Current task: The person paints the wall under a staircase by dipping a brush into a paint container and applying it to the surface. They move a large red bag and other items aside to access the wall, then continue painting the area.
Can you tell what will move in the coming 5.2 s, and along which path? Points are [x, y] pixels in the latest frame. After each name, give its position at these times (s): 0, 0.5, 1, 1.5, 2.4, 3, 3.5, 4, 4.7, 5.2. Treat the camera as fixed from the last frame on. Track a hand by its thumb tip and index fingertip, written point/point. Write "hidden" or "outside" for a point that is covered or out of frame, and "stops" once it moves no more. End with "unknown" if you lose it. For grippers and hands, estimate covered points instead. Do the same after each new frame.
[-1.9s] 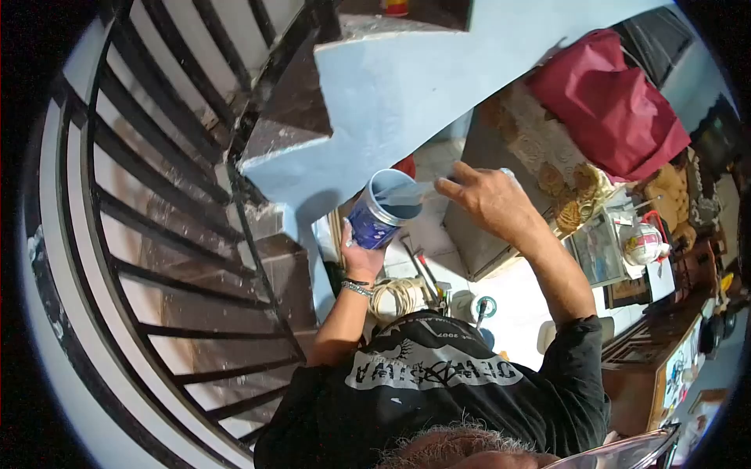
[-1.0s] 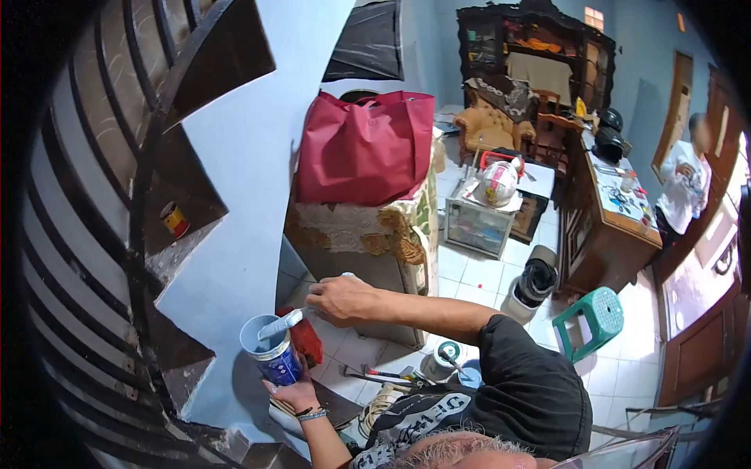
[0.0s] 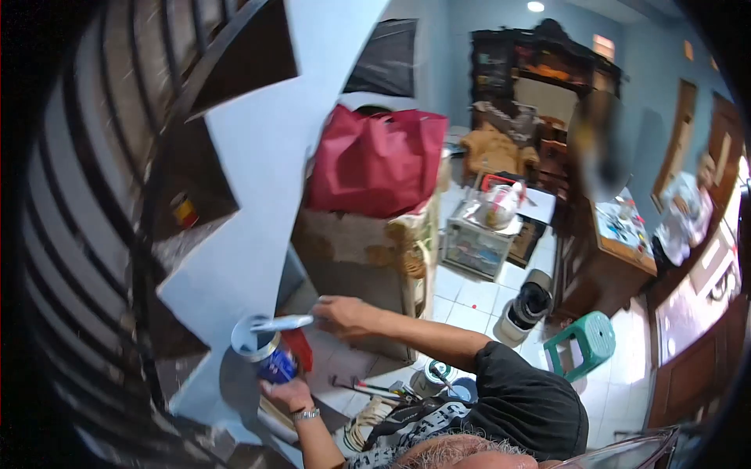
blue paint container: [265, 349] [268, 346] [281, 360] [292, 357] [284, 381] [279, 391] [288, 377] [296, 419] [294, 423] [293, 431]
wide paintbrush: [304, 320] [282, 312] [254, 296] [238, 259] [235, 299] [225, 294] [258, 303] [264, 335] [257, 312] [253, 334]
left hand: [258, 375]/[265, 351] [257, 373]/[268, 348] [271, 384]/[280, 361] [280, 378]/[290, 356] [277, 403]/[286, 382] [271, 411]/[278, 389] [280, 398]/[290, 376] [290, 437]/[294, 418] [287, 444]/[293, 420] [286, 450]/[289, 427]
right hand: [326, 324]/[319, 310] [295, 323]/[296, 311] [268, 307]/[272, 298] [252, 258]/[247, 248] [247, 312]/[250, 319] [234, 310]/[237, 316] [267, 316]/[268, 321] [264, 334]/[265, 341] [268, 330]/[269, 325] [260, 347]/[263, 346]

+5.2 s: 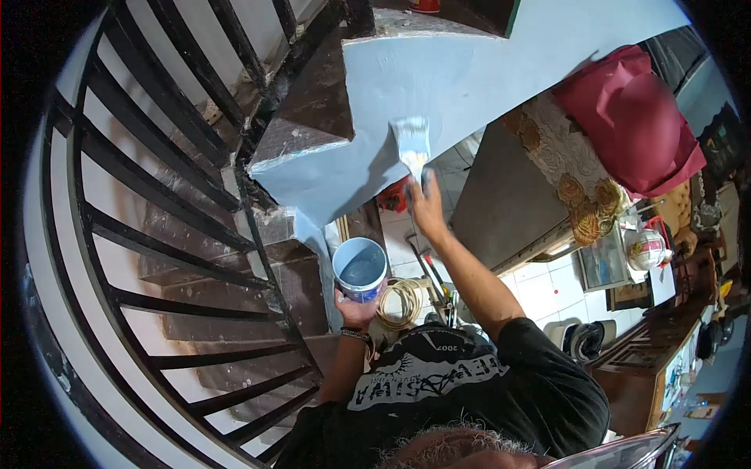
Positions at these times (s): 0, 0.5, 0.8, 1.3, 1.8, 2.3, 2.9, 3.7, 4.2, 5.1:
blue paint container: [359, 270] [362, 269] [356, 271] [350, 277] [352, 283] [341, 289] [343, 294] [336, 308] [330, 306] [280, 379]
wide paintbrush: [414, 158] [438, 162] [429, 207] [409, 217] [409, 178] [425, 168] [405, 163] [388, 192] [387, 171] [409, 191]
left hand: [336, 282]/[359, 262] [338, 278]/[362, 261] [334, 281]/[357, 263] [365, 289]/[355, 272] [372, 297]/[352, 279] [324, 297]/[348, 279] [328, 301]/[349, 282] [324, 320]/[336, 298] [310, 323]/[330, 297] [278, 388]/[280, 352]
right hand: [411, 176]/[414, 177] [439, 177]/[434, 178] [430, 217]/[430, 217] [414, 228]/[410, 235] [409, 196]/[418, 188] [420, 183]/[425, 180] [401, 185]/[405, 181] [386, 210]/[386, 203] [384, 191]/[388, 187] [409, 206]/[409, 206]

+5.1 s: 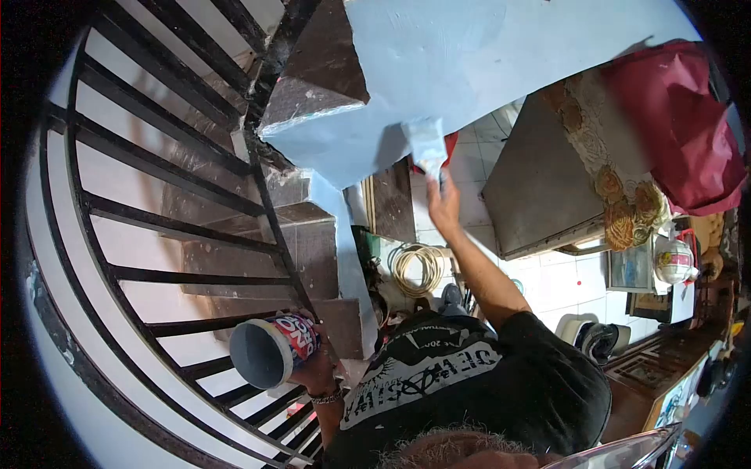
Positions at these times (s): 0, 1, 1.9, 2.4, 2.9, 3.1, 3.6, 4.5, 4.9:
blue paint container: [273, 348] [291, 339] [298, 323] [316, 294] [320, 289] [320, 289] [321, 283] [328, 269] [337, 266]
wide paintbrush: [431, 162] [423, 167] [422, 176] [492, 72] [468, 169] [478, 64] [456, 149] [520, 61] [482, 175]
left hand: [271, 357]/[277, 321] [283, 346]/[300, 310] [289, 334]/[305, 298] [300, 303]/[325, 271] [307, 296]/[332, 269] [308, 296]/[333, 268] [313, 289]/[334, 264] [308, 271]/[341, 246] [320, 284]/[351, 247]
right hand: [429, 178]/[430, 178] [422, 180]/[424, 176] [422, 187]/[426, 185] [490, 97]/[482, 99] [468, 186]/[467, 184] [480, 89]/[469, 98] [457, 170]/[454, 164] [521, 81]/[503, 96] [485, 188]/[478, 196]

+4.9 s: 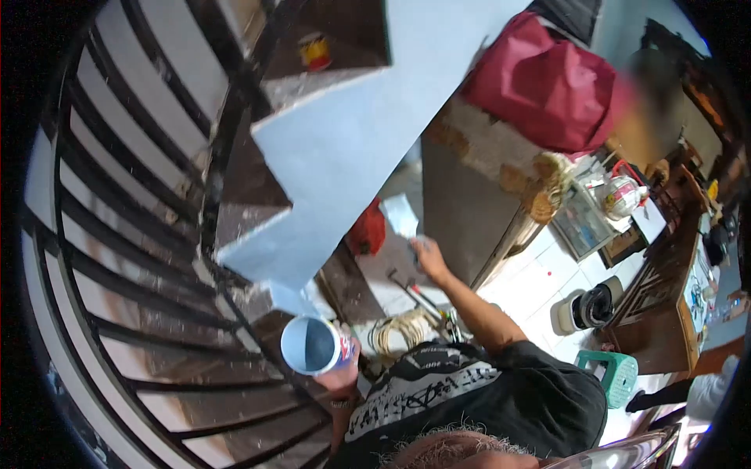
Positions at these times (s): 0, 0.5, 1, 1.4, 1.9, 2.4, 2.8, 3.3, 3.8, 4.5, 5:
blue paint container: [317, 346] [317, 346] [322, 344] [320, 351] [319, 352] [315, 356] [314, 353] [321, 347] [317, 349] [321, 338] [323, 327]
wide paintbrush: [406, 229] [407, 139] [414, 142] [398, 136] [379, 124] [366, 149] [393, 138] [415, 108] [403, 108] [368, 104] [464, 286]
left hand: [309, 365]/[322, 327] [303, 359]/[323, 325] [309, 356]/[325, 324] [308, 367]/[322, 330] [301, 365]/[323, 332] [300, 366]/[318, 335] [301, 366]/[320, 333] [305, 356]/[322, 326] [330, 347]/[327, 328] [312, 348]/[325, 319] [311, 336]/[330, 306]
right hand: [413, 238]/[411, 247] [407, 157]/[410, 156] [412, 162]/[417, 162] [397, 152]/[408, 154] [379, 147]/[391, 147] [370, 168]/[380, 166] [396, 157]/[403, 154] [393, 117]/[400, 99] [393, 101]/[394, 85] [374, 88]/[381, 73] [463, 292]/[468, 291]

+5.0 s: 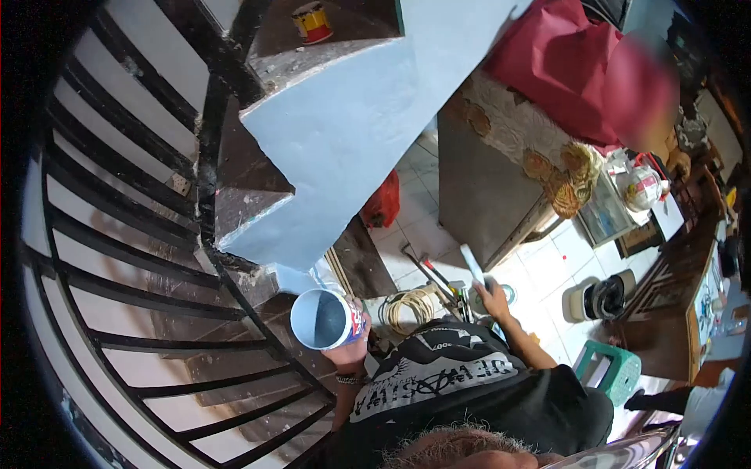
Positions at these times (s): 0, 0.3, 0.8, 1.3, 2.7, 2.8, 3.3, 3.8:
blue paint container: [327, 320] [328, 312] [343, 342] [364, 341] [341, 296] [342, 295] [333, 300] [335, 306]
wide paintbrush: [478, 274] [463, 283] [416, 182] [393, 141] [389, 222] [373, 186] [395, 201] [419, 210]
left hand: [315, 329]/[336, 298] [315, 318]/[337, 291] [327, 356]/[350, 319] [346, 350]/[368, 318] [325, 307]/[351, 278] [324, 306]/[351, 278] [317, 311]/[340, 279] [316, 319]/[339, 287]
right hand: [476, 282]/[481, 280] [464, 292]/[471, 285] [416, 194]/[421, 187] [406, 180]/[396, 143] [403, 232]/[394, 210] [389, 205]/[383, 189] [402, 217]/[401, 217] [423, 221]/[423, 224]

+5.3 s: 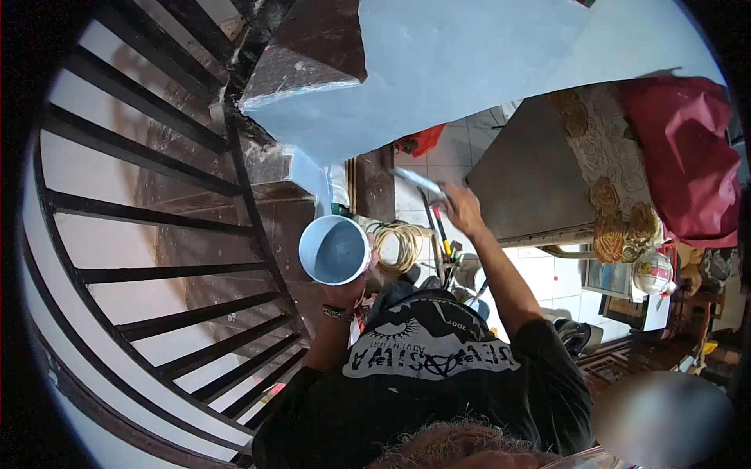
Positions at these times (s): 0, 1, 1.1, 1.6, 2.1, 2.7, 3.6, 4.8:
blue paint container: [336, 251] [327, 277] [322, 282] [317, 286] [326, 264] [365, 219] [439, 192] [494, 198]
wide paintbrush: [432, 188] [408, 172] [409, 184] [380, 193] [406, 196] [543, 223] [587, 240] [638, 251]
left hand: [333, 251]/[354, 232] [331, 272]/[336, 250] [332, 279]/[333, 255] [329, 282]/[328, 261] [351, 271]/[347, 249] [359, 214]/[391, 201] [422, 181]/[462, 187] [458, 182]/[490, 175]
right hand: [442, 198]/[441, 187] [415, 182]/[416, 185] [414, 194]/[412, 198] [385, 202]/[388, 200] [412, 211]/[414, 210] [532, 244]/[535, 237] [567, 265]/[585, 254] [652, 267]/[649, 251]

